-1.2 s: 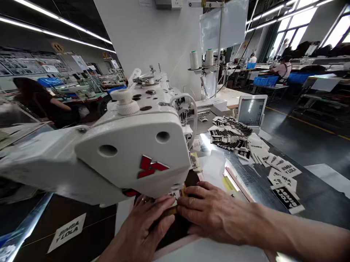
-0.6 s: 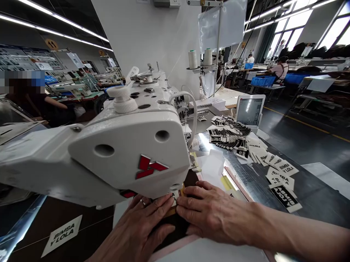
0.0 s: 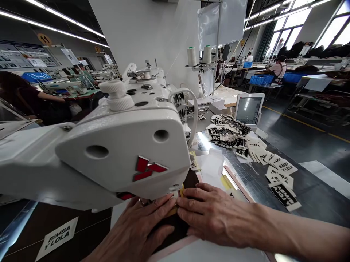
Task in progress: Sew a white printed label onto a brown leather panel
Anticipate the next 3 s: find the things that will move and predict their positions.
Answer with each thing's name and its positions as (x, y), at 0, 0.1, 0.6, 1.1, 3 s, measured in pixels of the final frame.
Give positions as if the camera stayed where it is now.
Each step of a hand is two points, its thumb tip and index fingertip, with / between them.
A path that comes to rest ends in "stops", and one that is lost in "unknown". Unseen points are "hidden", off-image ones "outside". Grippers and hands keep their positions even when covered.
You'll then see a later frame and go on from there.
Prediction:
brown leather panel: (176, 222) (177, 222) (178, 220) (177, 221) (177, 212)
white printed label: (168, 200) (169, 200) (170, 200) (169, 201) (183, 191)
left hand: (165, 224)/(175, 200) (165, 224)/(175, 201) (167, 226)/(177, 201) (167, 227)/(177, 201) (157, 235)/(155, 211)
right hand: (188, 231)/(177, 213) (191, 229)/(182, 217) (198, 237)/(190, 224) (200, 236)/(191, 223) (205, 220)/(210, 222)

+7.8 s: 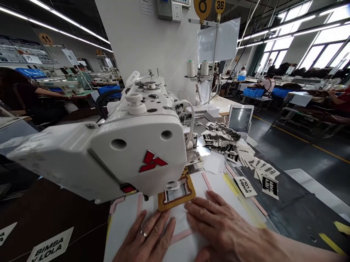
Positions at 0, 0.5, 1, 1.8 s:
left hand: outside/(175, 224) outside/(178, 216) outside/(175, 211) outside/(174, 206)
right hand: (195, 261)/(186, 221) (195, 261)/(185, 213) (194, 252)/(194, 208) outside/(176, 214)

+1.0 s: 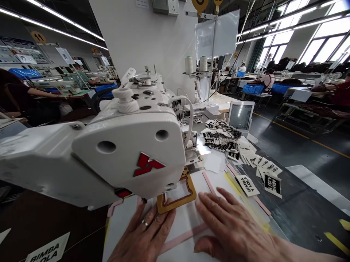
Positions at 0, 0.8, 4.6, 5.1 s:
right hand: (195, 254)/(195, 209) outside/(176, 215) outside/(249, 243) outside

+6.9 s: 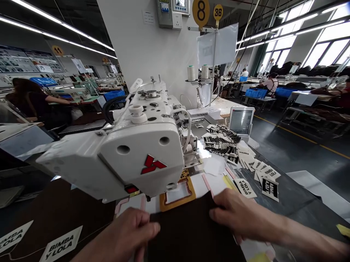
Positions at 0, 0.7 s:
brown leather panel: (191, 234) (191, 224)
left hand: (161, 222)/(140, 237) (153, 210)/(139, 223)
right hand: (215, 213)/(224, 218) (208, 191)/(214, 196)

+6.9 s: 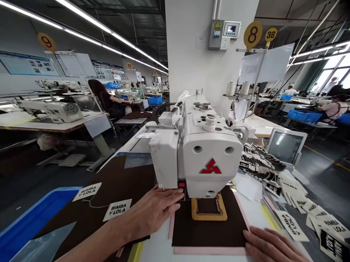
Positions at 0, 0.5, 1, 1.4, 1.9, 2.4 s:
left hand: (174, 202)/(183, 194) (173, 213)/(178, 200) (168, 261)/(178, 239) (178, 238)/(185, 207) (176, 247)/(185, 219) (174, 246)/(185, 219)

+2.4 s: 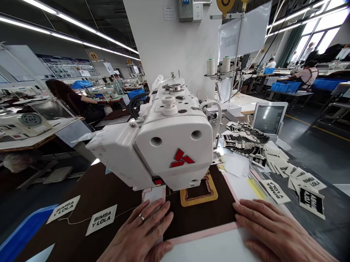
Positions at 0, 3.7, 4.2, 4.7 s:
white printed label: (275, 191) (198, 191) (199, 191) (197, 198)
left hand: (167, 243)/(175, 214) (183, 226)/(190, 209) (191, 225)/(192, 198) (195, 228)/(193, 205)
right hand: (247, 242)/(232, 220) (209, 188)/(213, 193) (208, 184)/(210, 188) (212, 215)/(203, 202)

